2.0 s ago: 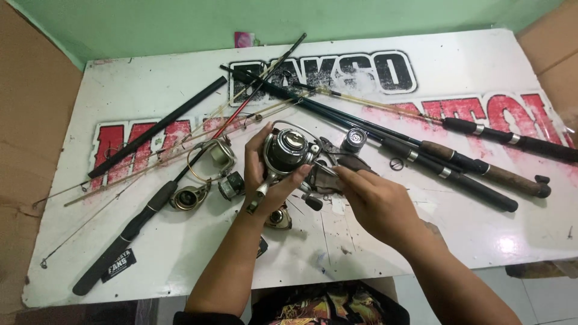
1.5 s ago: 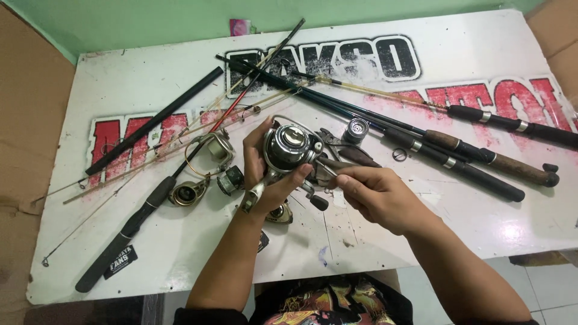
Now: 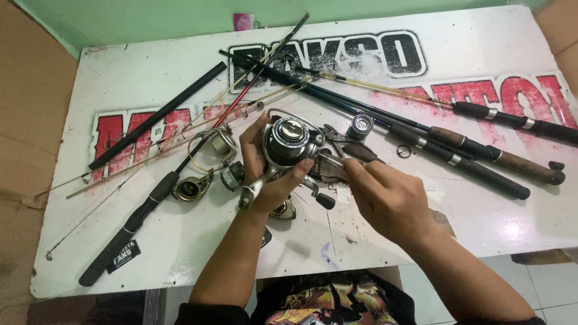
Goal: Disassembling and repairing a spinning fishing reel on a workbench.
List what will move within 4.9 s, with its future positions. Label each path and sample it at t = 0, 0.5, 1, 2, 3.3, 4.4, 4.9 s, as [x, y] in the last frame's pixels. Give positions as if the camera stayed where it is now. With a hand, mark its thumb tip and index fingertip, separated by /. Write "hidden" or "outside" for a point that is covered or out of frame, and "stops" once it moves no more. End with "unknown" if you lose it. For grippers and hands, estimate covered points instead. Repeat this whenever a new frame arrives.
silver spinning reel with black spool: [286, 147] [286, 146] [285, 147] [269, 148] [276, 144] [280, 148] [284, 149]
thin metal screwdriver: [337, 163] [336, 162] [333, 164] [332, 168] [331, 163] [330, 170] [371, 162]
left hand: [310, 161]/[266, 116] [310, 161]/[264, 115] [310, 161]/[266, 116] [291, 159]/[246, 115] [301, 157]/[258, 115] [305, 161]/[261, 117] [308, 166]/[266, 119]
right hand: [355, 169]/[348, 164] [345, 167]/[341, 164] [343, 171]/[331, 173] [357, 183]/[340, 169] [340, 175]/[336, 161] [348, 181]/[329, 176] [340, 171]/[339, 157]

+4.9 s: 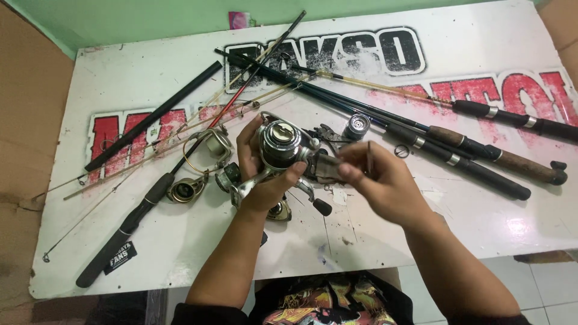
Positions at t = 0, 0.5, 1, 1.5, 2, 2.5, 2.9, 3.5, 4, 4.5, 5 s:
thin metal screwdriver: [368, 160] [360, 146] [356, 153] [337, 152] [329, 166] [330, 167] [330, 170] [332, 171] [333, 171] [334, 168] [328, 173]
left hand: [304, 166]/[261, 119] [314, 171]/[267, 123] [317, 173]/[272, 116] [297, 159]/[257, 112] [296, 158]/[258, 112] [297, 162]/[255, 113] [305, 166]/[260, 115] [301, 164]/[260, 114] [303, 163]/[262, 116] [303, 163]/[264, 113] [306, 166]/[259, 120]
right hand: [337, 170]/[336, 155] [323, 157]/[319, 136] [322, 153]/[318, 138] [341, 170]/[335, 142] [347, 177]/[337, 165] [348, 178]/[338, 166] [345, 178]/[337, 184] [343, 185]/[336, 185] [343, 188]/[337, 183] [347, 184]/[344, 186] [339, 185]/[334, 182]

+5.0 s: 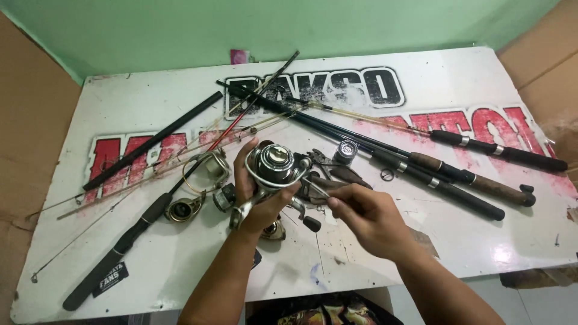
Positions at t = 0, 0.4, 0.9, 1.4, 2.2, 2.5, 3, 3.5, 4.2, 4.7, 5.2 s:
thin metal screwdriver: [322, 192] [322, 183] [325, 185] [325, 185] [325, 190] [322, 185] [323, 187] [325, 189] [326, 181] [326, 177] [327, 171]
left hand: [301, 185]/[259, 142] [303, 181]/[260, 140] [300, 181]/[258, 138] [299, 181]/[257, 141] [300, 185]/[261, 142] [296, 179]/[256, 140] [297, 181]/[258, 140] [297, 181]/[256, 140] [290, 168]/[260, 136] [279, 168]/[250, 133] [290, 180]/[249, 134]
right hand: [331, 203]/[326, 201] [332, 195]/[327, 187] [339, 192]/[335, 188] [337, 192]/[334, 186] [342, 197]/[341, 201] [335, 196]/[332, 187] [334, 201]/[334, 190] [329, 204]/[328, 184] [326, 193]/[327, 181] [316, 202]/[318, 185] [313, 189]/[315, 180]

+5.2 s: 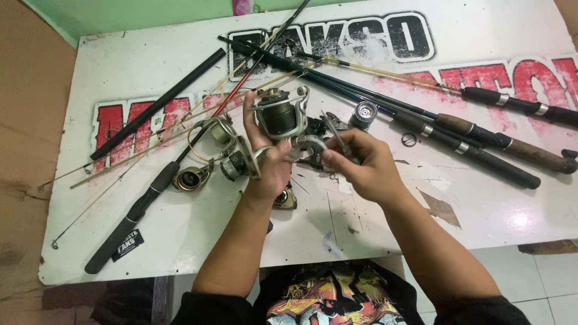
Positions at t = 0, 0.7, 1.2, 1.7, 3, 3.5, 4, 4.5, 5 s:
silver spinning reel with black spool: [280, 125] [287, 124] [288, 122] [269, 126] [261, 135] [255, 137] [256, 138] [258, 143] [260, 141]
thin metal screwdriver: [337, 135] [342, 126] [355, 106] [326, 113] [349, 131] [325, 165] [323, 166] [314, 161] [313, 160]
left hand: [294, 146]/[248, 94] [291, 151]/[262, 93] [264, 132]/[276, 92] [252, 134]/[282, 117] [281, 149]/[239, 92] [285, 143]/[269, 105] [284, 140]/[220, 97] [287, 141]/[226, 109] [285, 140]/[264, 118]
right hand: [320, 156]/[323, 146] [330, 148]/[331, 138] [342, 125]/[344, 118] [318, 126]/[319, 129] [348, 146]/[343, 127] [333, 173]/[323, 161] [334, 175]/[322, 165] [330, 171]/[324, 167] [327, 170]/[325, 167]

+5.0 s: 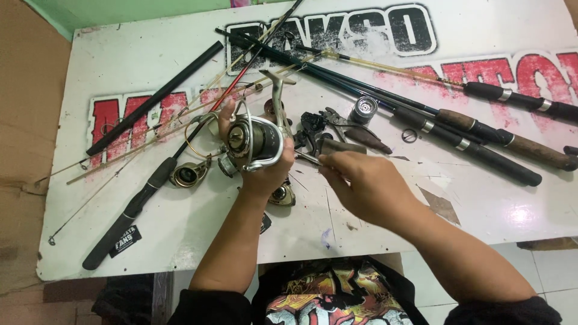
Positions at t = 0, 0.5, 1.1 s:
left hand: [284, 139]/[262, 116] [273, 128]/[217, 99] [273, 140]/[261, 113]
right hand: [327, 170]/[325, 168] [328, 178]/[325, 156] [332, 176]/[325, 161]

